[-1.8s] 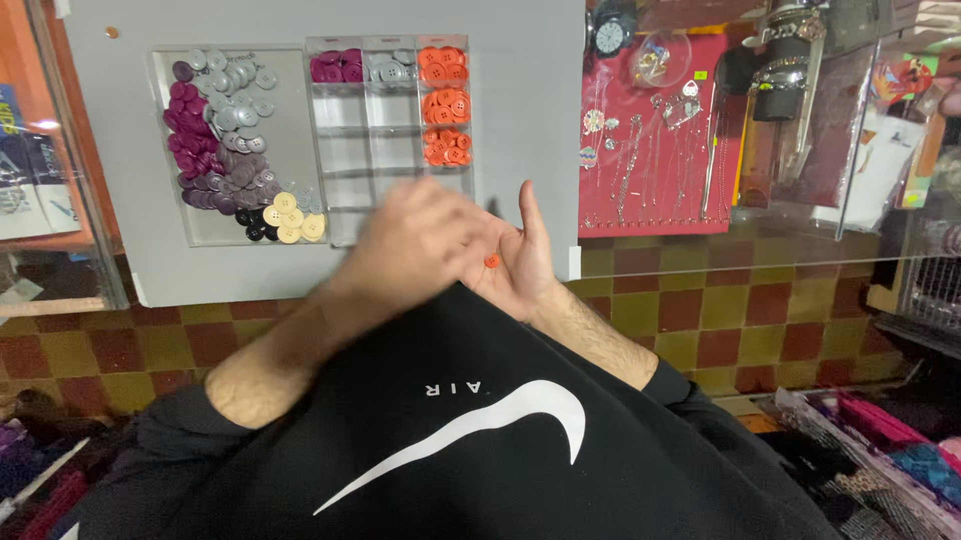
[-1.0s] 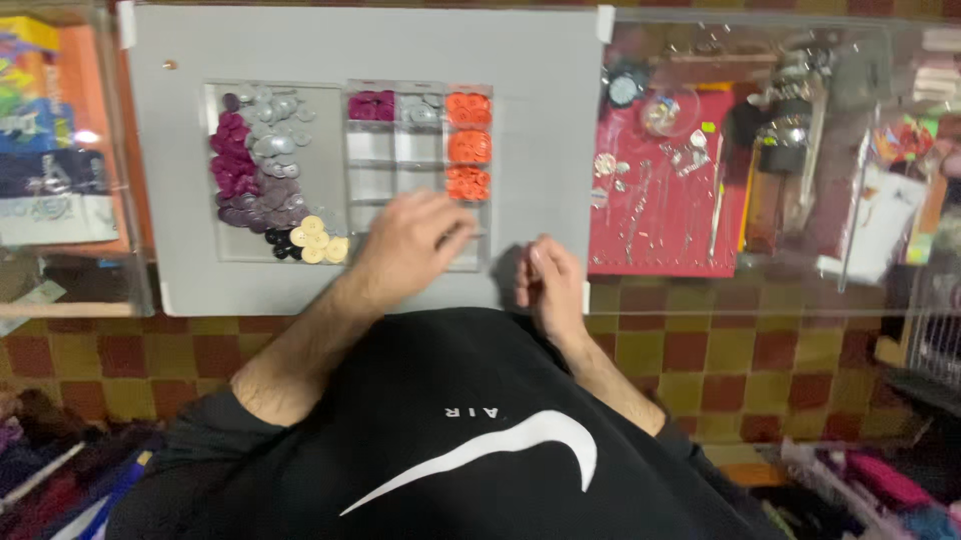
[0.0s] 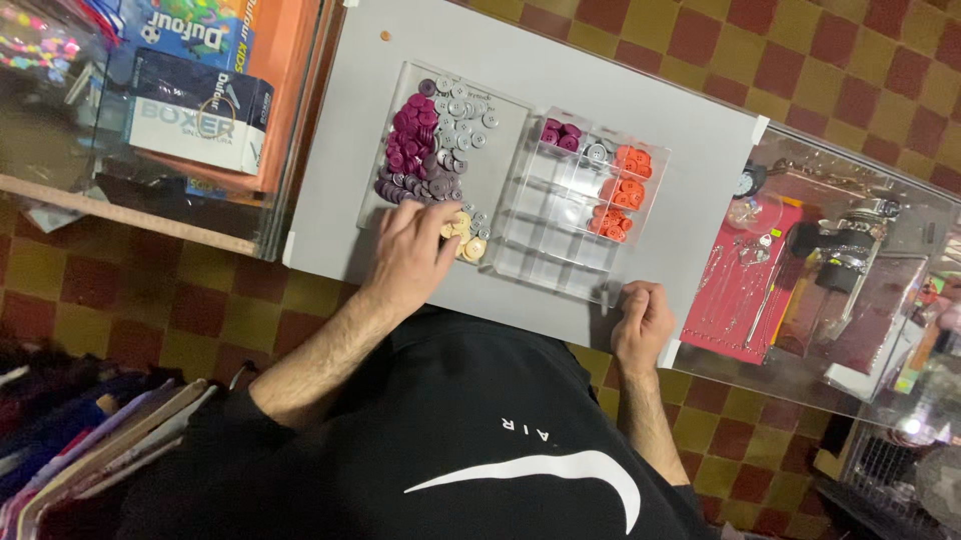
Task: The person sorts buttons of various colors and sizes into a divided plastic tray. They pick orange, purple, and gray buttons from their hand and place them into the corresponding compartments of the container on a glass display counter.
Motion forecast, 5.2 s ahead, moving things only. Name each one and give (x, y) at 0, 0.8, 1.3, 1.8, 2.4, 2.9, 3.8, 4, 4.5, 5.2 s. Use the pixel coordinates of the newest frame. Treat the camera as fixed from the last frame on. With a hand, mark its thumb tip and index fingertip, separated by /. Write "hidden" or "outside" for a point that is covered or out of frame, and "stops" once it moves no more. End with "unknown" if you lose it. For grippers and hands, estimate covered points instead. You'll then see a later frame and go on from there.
bunch of small gray buttons: (478, 220) (478, 220) (478, 220) (478, 220) (478, 220) (478, 220) (577, 302) (570, 309) (555, 323) (557, 317)
left hand: (454, 238)/(458, 209) (462, 230)/(487, 197) (462, 231)/(490, 196) (471, 228)/(500, 187) (462, 230)/(486, 180) (477, 217)/(489, 190) (576, 302)/(574, 299) (586, 323)/(582, 321) (486, 236)/(487, 214) (483, 236)/(484, 221)
right hand: (644, 289)/(625, 290) (656, 299)/(629, 290) (656, 299)/(631, 289) (652, 298)/(629, 290) (666, 300)/(628, 293) (665, 296)/(627, 294) (611, 319)/(573, 301) (592, 289)/(532, 283) (567, 288)/(523, 290) (571, 283)/(527, 287)

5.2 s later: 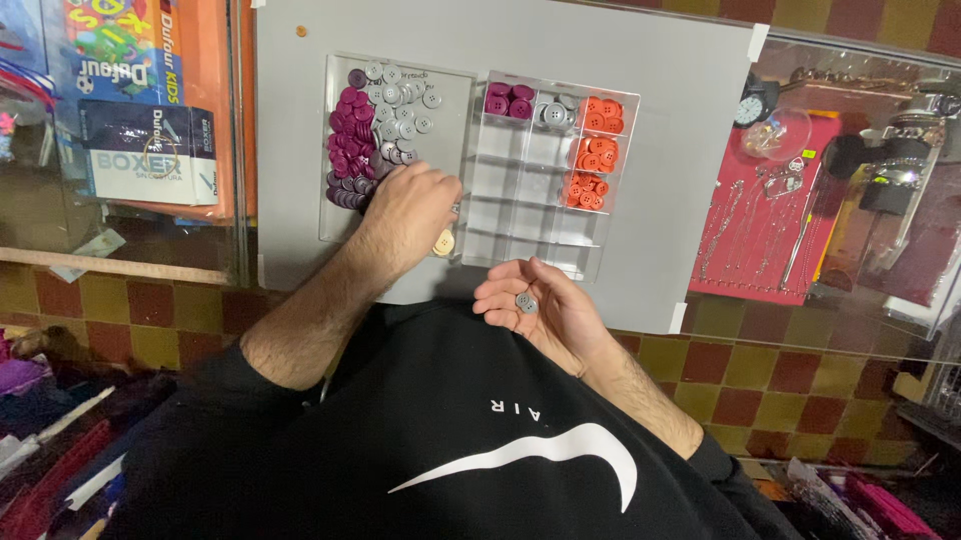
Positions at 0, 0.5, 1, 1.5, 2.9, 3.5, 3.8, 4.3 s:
bunch of small gray buttons: (526, 301) (524, 306) (508, 304) (491, 302) (532, 286) (542, 276) stops
left hand: (453, 220)/(450, 205) (453, 192)/(445, 190) (531, 318)/(513, 313) (483, 299)/(481, 280) (519, 281)/(527, 271) (530, 265)/(527, 264) (532, 260)/(535, 260) (531, 266)/(540, 251)
right hand: (539, 262)/(492, 273) (538, 263)/(491, 274) (526, 263)/(491, 279) (520, 259)/(476, 259) (578, 239)/(494, 229) (609, 218)/(500, 216) (624, 215)/(504, 211) (615, 217)/(502, 211)

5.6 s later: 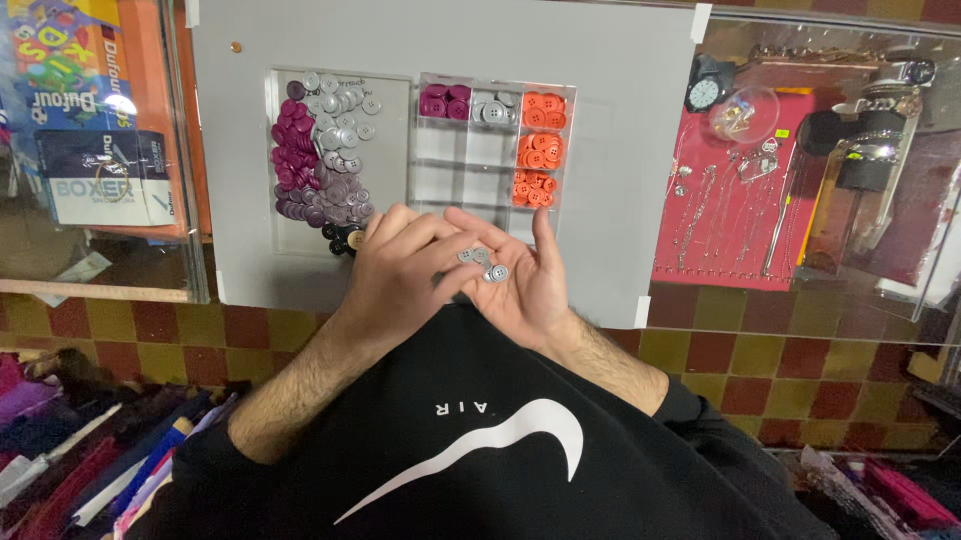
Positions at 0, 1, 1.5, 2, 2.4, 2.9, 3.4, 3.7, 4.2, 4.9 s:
bunch of small gray buttons: (490, 267) (491, 261) (484, 248) (488, 251) (490, 256) (494, 263) (495, 260) (511, 282) (511, 282) (491, 300)
left hand: (479, 260)/(477, 237) (487, 268)/(480, 245) (454, 239)/(456, 254) (470, 221)/(458, 222) (478, 238)/(481, 229) (493, 242)/(495, 241) (478, 220)/(467, 217) (490, 165)/(475, 162) (491, 246)/(486, 239) (458, 277)/(464, 270)
right hand: (549, 216)/(453, 217) (573, 199)/(449, 194) (573, 191)/(446, 190) (583, 197)/(457, 192) (583, 190)/(448, 191) (568, 189)/(448, 193) (570, 192)/(456, 193) (570, 218)/(465, 223) (577, 213)/(470, 218) (552, 237)/(453, 238)

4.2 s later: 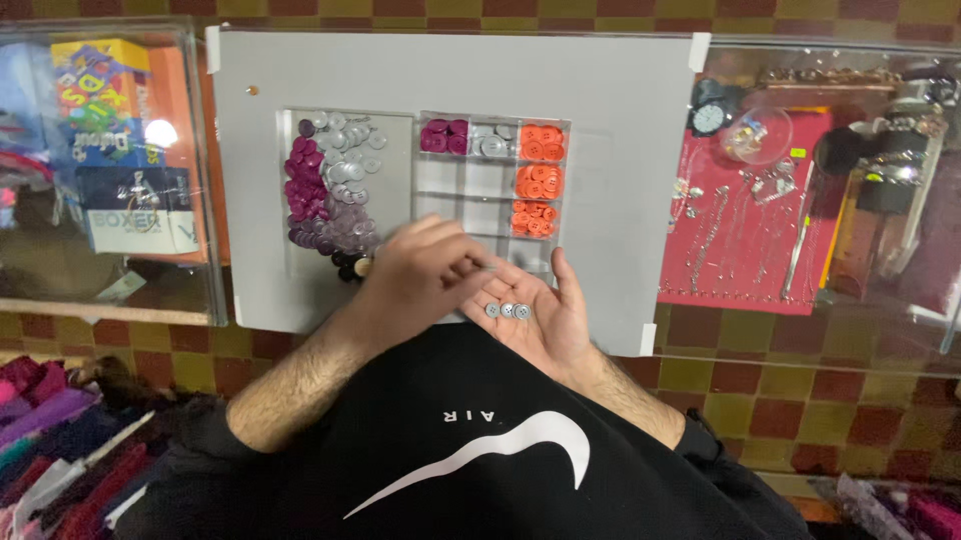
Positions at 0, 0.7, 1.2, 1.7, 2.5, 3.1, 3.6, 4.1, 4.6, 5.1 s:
bunch of small gray buttons: (508, 310) (489, 328) (475, 341) (512, 347) (530, 328) (538, 314) (544, 307) (523, 257) (503, 210) (486, 212)
left hand: (488, 275)/(482, 269) (455, 306)/(460, 299) (423, 282)/(423, 273) (484, 224)/(483, 217) (518, 332)/(513, 323) (492, 258)/(489, 251) (537, 285)/(534, 274) (524, 299)/(526, 296) (499, 214)/(492, 207) (452, 294)/(443, 297)
right hand: (574, 243)/(468, 248) (547, 267)/(451, 267) (537, 294)/(454, 283) (588, 298)/(485, 294) (616, 272)/(490, 259) (623, 261)/(506, 252) (637, 267)/(522, 243) (612, 255)/(499, 237) (552, 279)/(510, 281) (532, 277)/(538, 335)

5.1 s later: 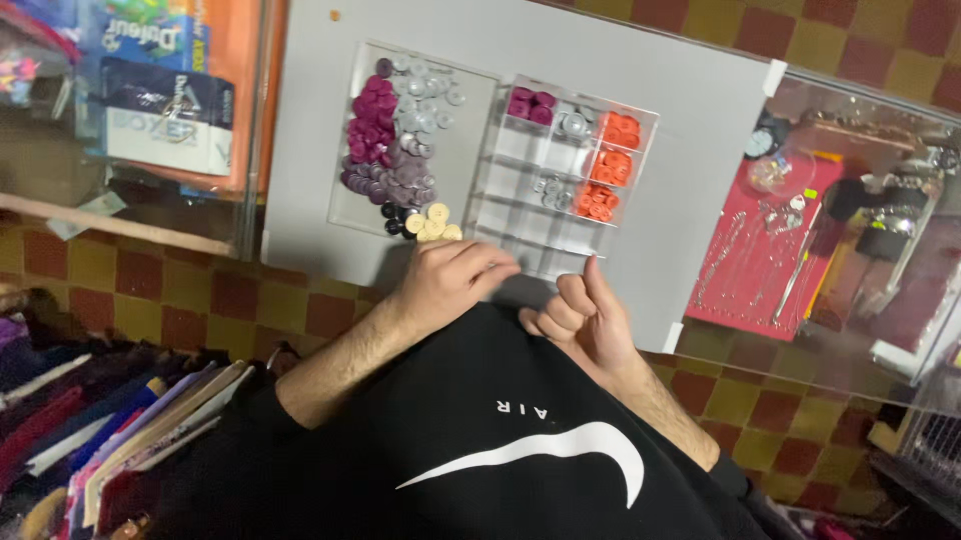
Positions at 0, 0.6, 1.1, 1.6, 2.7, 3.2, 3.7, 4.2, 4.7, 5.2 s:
bunch of larger gray buttons: (426, 93) (426, 93) (426, 93) (441, 96) (459, 114) (470, 111) (482, 161) (499, 235) (536, 268) (542, 270)
left hand: (517, 262)/(506, 264) (421, 105)/(414, 82) (433, 91)/(422, 75) (436, 98)/(449, 79) (456, 137)/(460, 105) (457, 132)/(467, 113) (463, 133)/(468, 123) (511, 241)/(518, 239) (551, 284)/(533, 262) (424, 90)/(396, 76)
right hand: (596, 258)/(591, 314) (544, 311)/(552, 312) (557, 297)/(558, 303) (562, 272)/(563, 281) (566, 263)/(560, 267) (571, 263)/(561, 269) (570, 263)/(562, 268) (549, 240)/(490, 244) (534, 243)/(508, 253) (549, 237)/(512, 251)

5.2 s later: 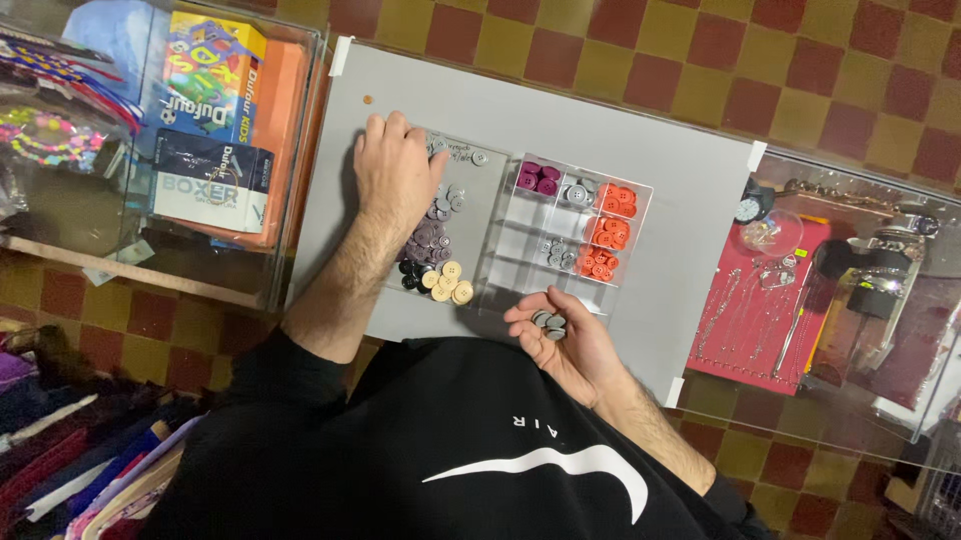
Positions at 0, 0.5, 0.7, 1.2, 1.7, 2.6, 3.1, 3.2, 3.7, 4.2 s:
left hand: (443, 158)/(419, 146) (457, 164)/(443, 152) (460, 165)/(450, 152) (464, 160)/(455, 149) (506, 238)/(499, 234) (490, 169)/(473, 158) (480, 175)/(469, 165) (485, 170)/(457, 154) (528, 249)/(514, 233) (432, 196)/(425, 181)
right hand: (556, 292)/(521, 304) (554, 290)/(518, 303) (555, 288)/(520, 301) (551, 291)/(515, 304) (545, 287)/(500, 291) (540, 301)/(499, 306) (547, 298)/(496, 304) (540, 295)/(496, 305) (560, 287)/(505, 291) (546, 294)/(509, 297)

